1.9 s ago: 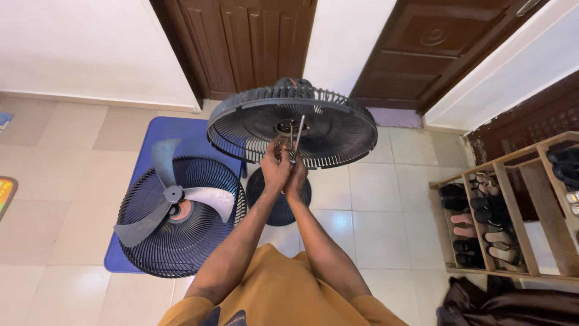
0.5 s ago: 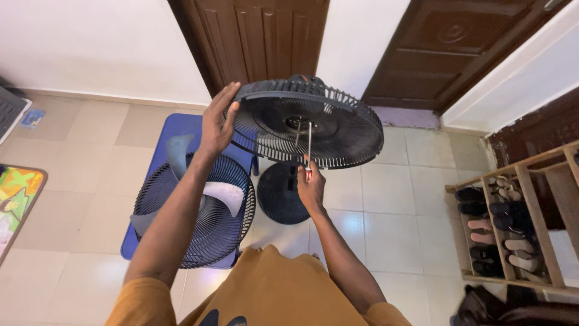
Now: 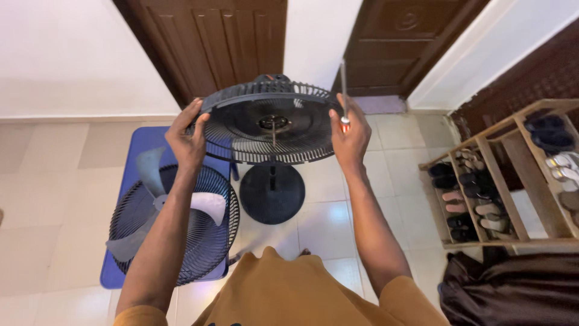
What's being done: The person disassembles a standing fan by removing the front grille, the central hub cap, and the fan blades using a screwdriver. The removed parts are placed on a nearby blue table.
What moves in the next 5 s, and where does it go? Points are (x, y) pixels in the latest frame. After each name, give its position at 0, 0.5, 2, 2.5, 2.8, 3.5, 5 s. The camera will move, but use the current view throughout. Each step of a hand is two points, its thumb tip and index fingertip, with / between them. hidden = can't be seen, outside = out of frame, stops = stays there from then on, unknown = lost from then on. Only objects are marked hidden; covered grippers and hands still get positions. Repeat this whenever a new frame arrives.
screwdriver with red and white handle: (345, 101) (351, 126) (300, 159) (290, 166) stops
left hand: (207, 114)/(199, 102) (204, 112)/(198, 102) (249, 146)/(244, 142) (270, 138)/(267, 148) (272, 140)/(269, 148) (271, 141)/(269, 149) (290, 159)/(291, 165)
right hand: (333, 111)/(340, 96) (340, 126)/(343, 119) (291, 174)/(295, 167) (289, 178)/(291, 162) (290, 174)/(294, 158) (295, 167)/(288, 162) (291, 171)/(300, 165)

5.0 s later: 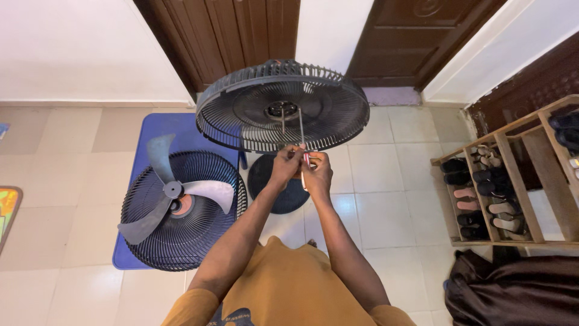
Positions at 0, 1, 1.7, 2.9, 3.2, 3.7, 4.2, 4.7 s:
left hand: (302, 148)/(303, 154) (301, 152)/(307, 154) (308, 156)/(312, 157) (314, 157)/(310, 156) (309, 158)/(309, 151) stops
right hand: (302, 160)/(311, 154) (312, 174)/(310, 169) (322, 172)/(311, 175) (311, 174)/(319, 171) (325, 170)/(313, 172) (317, 174)/(315, 172) (307, 175)/(314, 169) (316, 172)/(313, 170)

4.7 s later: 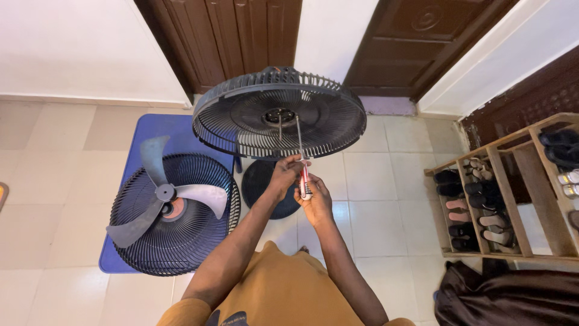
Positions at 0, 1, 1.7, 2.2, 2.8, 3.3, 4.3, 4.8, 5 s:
right hand: (311, 178)/(307, 176) (302, 178)/(305, 172) (300, 177)/(307, 173) (297, 178)/(299, 175) (300, 180)/(303, 172) (303, 181)/(300, 175) (305, 178)/(300, 173) (306, 174)/(304, 168) (298, 178)/(307, 168)

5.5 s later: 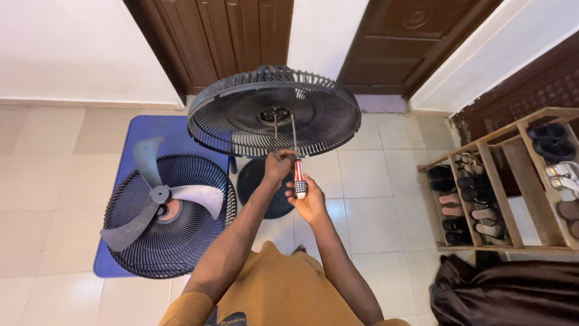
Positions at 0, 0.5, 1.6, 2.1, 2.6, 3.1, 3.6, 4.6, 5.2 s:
screwdriver with red and white handle: (297, 158) (299, 158) (296, 156) (295, 158) (297, 158) (294, 160) (293, 160) (268, 171) (225, 190)
left hand: (294, 154)/(297, 154) (301, 156)/(295, 160) (299, 156)/(296, 154) (294, 158)/(296, 150) (296, 157)/(296, 149) (297, 156)/(291, 149) (292, 160)/(292, 150) (268, 177)/(268, 168) (167, 262)/(182, 263)
right hand: (307, 174)/(295, 174) (311, 172)/(306, 168) (293, 177)/(297, 174) (292, 178)/(296, 175) (291, 179)/(297, 167) (292, 177)/(296, 168) (295, 178)/(296, 168) (269, 189)/(268, 175) (233, 203)/(229, 191)

